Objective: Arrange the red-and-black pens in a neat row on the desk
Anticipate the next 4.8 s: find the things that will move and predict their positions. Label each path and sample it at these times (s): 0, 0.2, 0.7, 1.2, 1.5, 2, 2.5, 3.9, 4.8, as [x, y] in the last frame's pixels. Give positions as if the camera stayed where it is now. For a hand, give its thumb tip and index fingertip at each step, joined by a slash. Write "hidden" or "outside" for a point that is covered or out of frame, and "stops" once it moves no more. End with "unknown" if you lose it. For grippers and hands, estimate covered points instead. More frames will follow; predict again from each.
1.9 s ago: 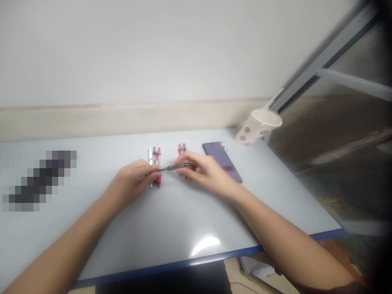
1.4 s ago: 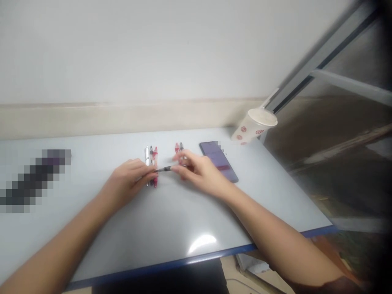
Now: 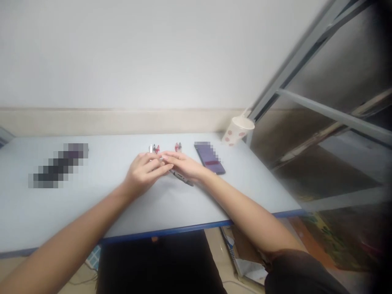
black pen with gray grip: [178, 174] [168, 189] [173, 161] [184, 169] [183, 165] [178, 158] [184, 159] [193, 168] [189, 159]
red pen: [157, 151] [157, 151] [157, 151] [159, 164] [160, 162] [158, 160] [162, 156] [166, 158] [164, 158]
left hand: [166, 166]/[174, 169] [165, 167]/[173, 167] [162, 164]/[155, 164] [159, 162]/[155, 169] [158, 162]/[154, 168] [158, 160]/[155, 167] [159, 158]/[156, 163] [162, 158]/[159, 162] [160, 157]/[156, 164]
right hand: [161, 156]/[156, 159] [160, 158]/[157, 153] [166, 140]/[171, 138] [169, 138]/[173, 139] [171, 137]/[174, 138] [172, 131]/[175, 133] [169, 138]/[173, 137] [173, 137]/[176, 137] [167, 135]/[171, 136]

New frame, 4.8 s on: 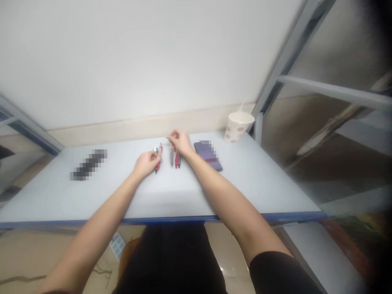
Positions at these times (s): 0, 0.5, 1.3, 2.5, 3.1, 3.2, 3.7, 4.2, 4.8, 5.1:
black pen with gray grip: [171, 154] [170, 157] [167, 160] stops
red pen: [160, 156] [158, 157] [152, 148] [152, 147] [157, 148] [157, 150] [158, 154] [156, 154] [151, 156] [152, 156]
left hand: [160, 156]/[157, 162] [159, 158]/[155, 163] [153, 148]/[152, 153] [153, 151]/[142, 133] [142, 145]/[146, 151] [145, 146]/[148, 153] [147, 147]/[150, 153] [151, 152]/[150, 151] [149, 156]/[154, 163] [149, 156]/[153, 163]
right hand: [166, 137]/[170, 138] [165, 143]/[167, 143] [162, 156]/[168, 156] [157, 154]/[164, 159] [166, 140]/[171, 155] [165, 139]/[171, 154] [163, 142]/[170, 157] [163, 140]/[170, 157] [155, 153]/[163, 161] [158, 153]/[161, 157]

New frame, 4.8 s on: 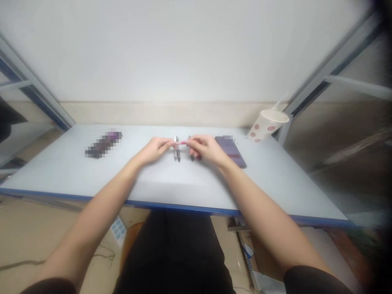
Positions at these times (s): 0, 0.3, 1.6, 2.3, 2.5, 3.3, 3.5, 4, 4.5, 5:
red pen: [176, 144] [177, 143] [184, 138] [186, 138] [187, 137] [187, 139] [187, 137] [186, 138] [186, 139] [181, 138]
left hand: [174, 143]/[176, 151] [175, 144]/[175, 151] [179, 142]/[177, 149] [179, 143]/[178, 150] [180, 144]/[177, 151] [179, 144]/[177, 150] [178, 143]/[176, 149] [178, 144]/[176, 150] [179, 144]/[177, 150] [178, 146]/[170, 145]
right hand: [184, 140]/[188, 150] [186, 142]/[187, 146] [204, 124]/[205, 121] [206, 124]/[207, 122] [206, 124]/[208, 123] [205, 125]/[207, 125] [205, 125]/[207, 125] [205, 125]/[207, 125] [203, 126]/[205, 126] [196, 132]/[198, 132]

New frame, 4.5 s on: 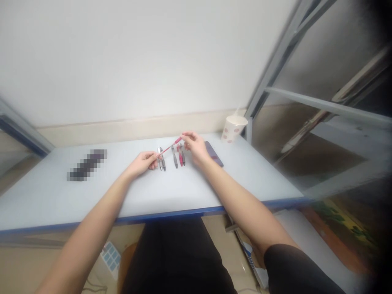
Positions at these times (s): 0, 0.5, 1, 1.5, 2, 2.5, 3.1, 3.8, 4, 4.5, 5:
red pen: [168, 149] [163, 149] [159, 154] [160, 157] [160, 158] [161, 159] [161, 153] [158, 153] [157, 152] [156, 156] [165, 160]
left hand: [162, 154]/[161, 160] [161, 156]/[155, 156] [162, 158]/[156, 158] [163, 160]/[158, 160] [164, 161]/[160, 161] [165, 163]/[160, 161] [162, 153]/[158, 152] [158, 148]/[154, 149] [159, 148]/[154, 152] [157, 146]/[151, 153] [159, 148]/[161, 149]
right hand: [181, 136]/[183, 135] [175, 142]/[177, 141] [169, 151]/[171, 152] [167, 148]/[174, 160] [167, 150]/[173, 164] [167, 154]/[173, 163] [169, 150]/[174, 155] [164, 158]/[170, 163] [163, 163]/[168, 166] [159, 167]/[166, 175] [160, 158]/[160, 151]

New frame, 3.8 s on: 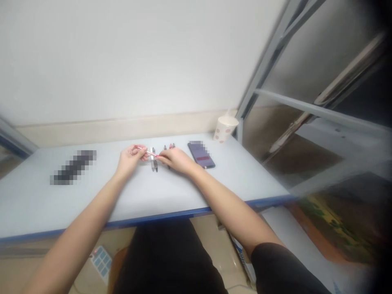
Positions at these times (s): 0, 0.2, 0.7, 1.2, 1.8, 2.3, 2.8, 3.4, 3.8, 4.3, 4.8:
red pen: [149, 153] [148, 152] [146, 156] [156, 160] [163, 150] [165, 149] [164, 151] [165, 148] [166, 150] [164, 151] [165, 154]
black pen with clear barrel: [155, 160] [155, 160] [155, 160] [155, 160] [153, 160] [156, 159] [158, 159] [155, 158] [152, 155] [149, 149] [141, 147]
left hand: [149, 148]/[145, 149] [150, 148]/[145, 152] [148, 146]/[142, 153] [150, 148]/[152, 150] [156, 162]/[153, 162] [159, 161]/[151, 165] [158, 163]/[152, 164] [154, 163]/[150, 167] [150, 158]/[147, 164] [146, 151]/[145, 158] [144, 151]/[142, 151]
right hand: [156, 158]/[162, 164] [154, 163]/[160, 166] [150, 168]/[157, 175] [151, 158]/[151, 151] [159, 143]/[159, 136] [161, 141]/[162, 135] [160, 141]/[160, 136] [163, 138]/[162, 132] [163, 136]/[163, 133] [159, 139]/[161, 136] [160, 141]/[161, 139]

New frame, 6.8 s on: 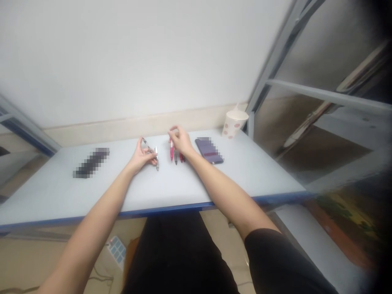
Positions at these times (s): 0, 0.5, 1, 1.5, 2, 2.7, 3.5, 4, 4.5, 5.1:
red pen: [172, 149] [168, 154] [172, 159] stops
black pen with clear barrel: [149, 149] [148, 147] [146, 146] [145, 149] [149, 145] [156, 149] [158, 155] [161, 152] [162, 152] [156, 149]
left hand: [158, 155]/[140, 137] [158, 154]/[141, 136] [156, 153]/[136, 134] [147, 145]/[137, 137] [147, 142]/[140, 140] [153, 149]/[149, 158] [156, 151]/[150, 161] [155, 150]/[150, 161] [155, 151]/[154, 158] [157, 149]/[156, 160]
right hand: [168, 133]/[170, 132] [164, 143]/[165, 142] [171, 144]/[169, 142] [170, 148]/[170, 142] [155, 146]/[162, 153] [160, 146]/[168, 152] [160, 156]/[164, 154] [161, 154]/[164, 151] [161, 149]/[167, 153] [161, 138]/[161, 133]

